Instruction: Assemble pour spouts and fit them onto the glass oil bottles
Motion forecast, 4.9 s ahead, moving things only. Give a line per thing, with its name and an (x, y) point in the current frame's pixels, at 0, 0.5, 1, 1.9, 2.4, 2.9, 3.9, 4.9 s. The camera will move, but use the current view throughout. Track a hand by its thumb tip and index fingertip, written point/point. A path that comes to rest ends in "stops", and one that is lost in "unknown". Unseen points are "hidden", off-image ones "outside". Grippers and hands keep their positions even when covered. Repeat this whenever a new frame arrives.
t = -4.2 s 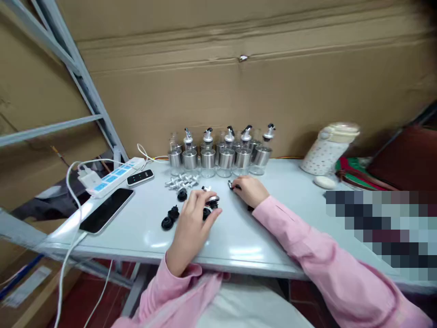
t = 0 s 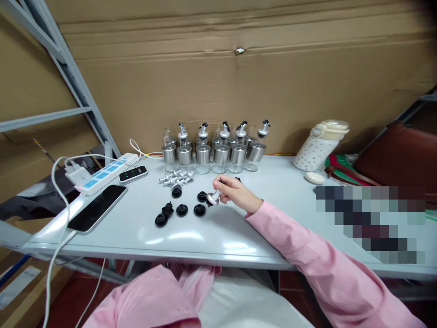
right hand: (213, 182)/(217, 188) (213, 182)/(218, 189) (213, 182)/(219, 189) (214, 183)/(219, 191) (219, 177)/(216, 190) (219, 174)/(217, 181) (219, 177)/(215, 178) (215, 183)/(205, 183)

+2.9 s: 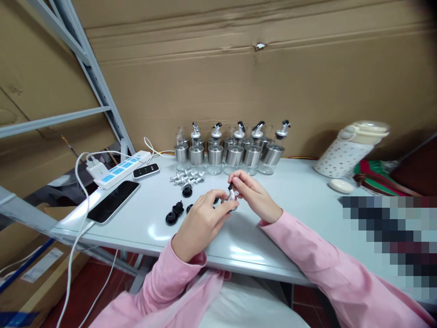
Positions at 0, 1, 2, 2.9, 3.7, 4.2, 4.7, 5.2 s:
silver pour spout with black stopper: (230, 198) (224, 196) (221, 200) (219, 204) (224, 202) (222, 193) (237, 183) (247, 183)
black spout lever: (231, 187) (233, 187) (232, 192) (225, 189) (232, 188) (230, 180) (240, 172) (249, 175)
left hand: (226, 212)/(237, 205) (220, 207)/(234, 203) (223, 205)/(229, 194) (226, 210)/(223, 204) (229, 209)/(225, 200) (223, 203)/(223, 186) (190, 162)/(181, 140) (196, 149)/(183, 130)
right hand: (233, 176)/(230, 183) (232, 179)/(228, 179) (228, 185)/(217, 184) (233, 195)/(221, 190) (236, 197)/(225, 193) (229, 188)/(223, 186) (239, 173)/(238, 179) (245, 168)/(250, 184)

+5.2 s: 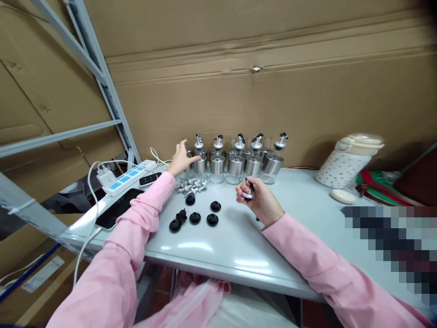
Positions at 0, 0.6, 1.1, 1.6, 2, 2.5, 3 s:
silver pour spout with black stopper: (248, 192) (257, 193) (258, 190) (245, 197) (243, 209) (238, 193) (177, 135)
black spout lever: (249, 184) (265, 190) (274, 184) (261, 181) (251, 179) (240, 176) (175, 126)
glass oil bottle with steel sleeve: (186, 161) (193, 163) (234, 229) (238, 236) (236, 240) (235, 234) (183, 161)
left hand: (199, 159)/(187, 141) (203, 135)/(193, 126) (258, 214)/(251, 186) (256, 222)/(247, 212) (254, 225)/(243, 217) (260, 207)/(247, 205) (186, 140)/(182, 139)
right hand: (246, 177)/(251, 193) (258, 177)/(260, 187) (265, 168)/(276, 155) (238, 176)/(242, 171) (234, 189)/(238, 186) (247, 149)/(247, 145) (264, 161)/(263, 162)

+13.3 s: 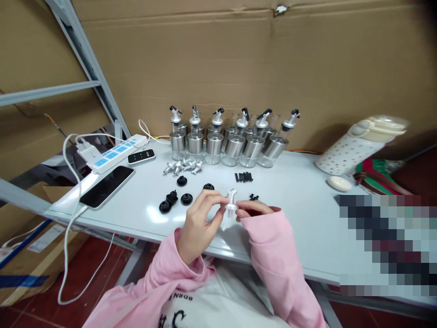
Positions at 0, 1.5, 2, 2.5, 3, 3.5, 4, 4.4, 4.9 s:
silver pour spout: (231, 204) (237, 207) (241, 208) (242, 208) (241, 208) (248, 202) (250, 202) (251, 201) (248, 204)
black round stopper: hidden hidden (208, 201) (208, 201) (208, 201) (208, 201) (209, 204) (236, 202) (254, 215)
small black spout cap: hidden (243, 209) (250, 199) (252, 199) (247, 196) (267, 199) (268, 198) hidden hidden
left hand: (223, 208)/(230, 203) (232, 220)/(237, 209) (236, 222)/(242, 211) (235, 222)/(243, 210) (235, 223)/(242, 211) (211, 206)/(212, 187) (206, 203)/(212, 197) (217, 207)/(221, 199) (227, 215)/(231, 211)
right hand: (235, 209)/(233, 205) (241, 210)/(242, 213) (250, 200)/(244, 199) (258, 205)/(250, 202) (249, 205)/(245, 199) (257, 199)/(255, 195) (261, 200)/(260, 191) (260, 201)/(259, 194) (258, 205)/(259, 199)

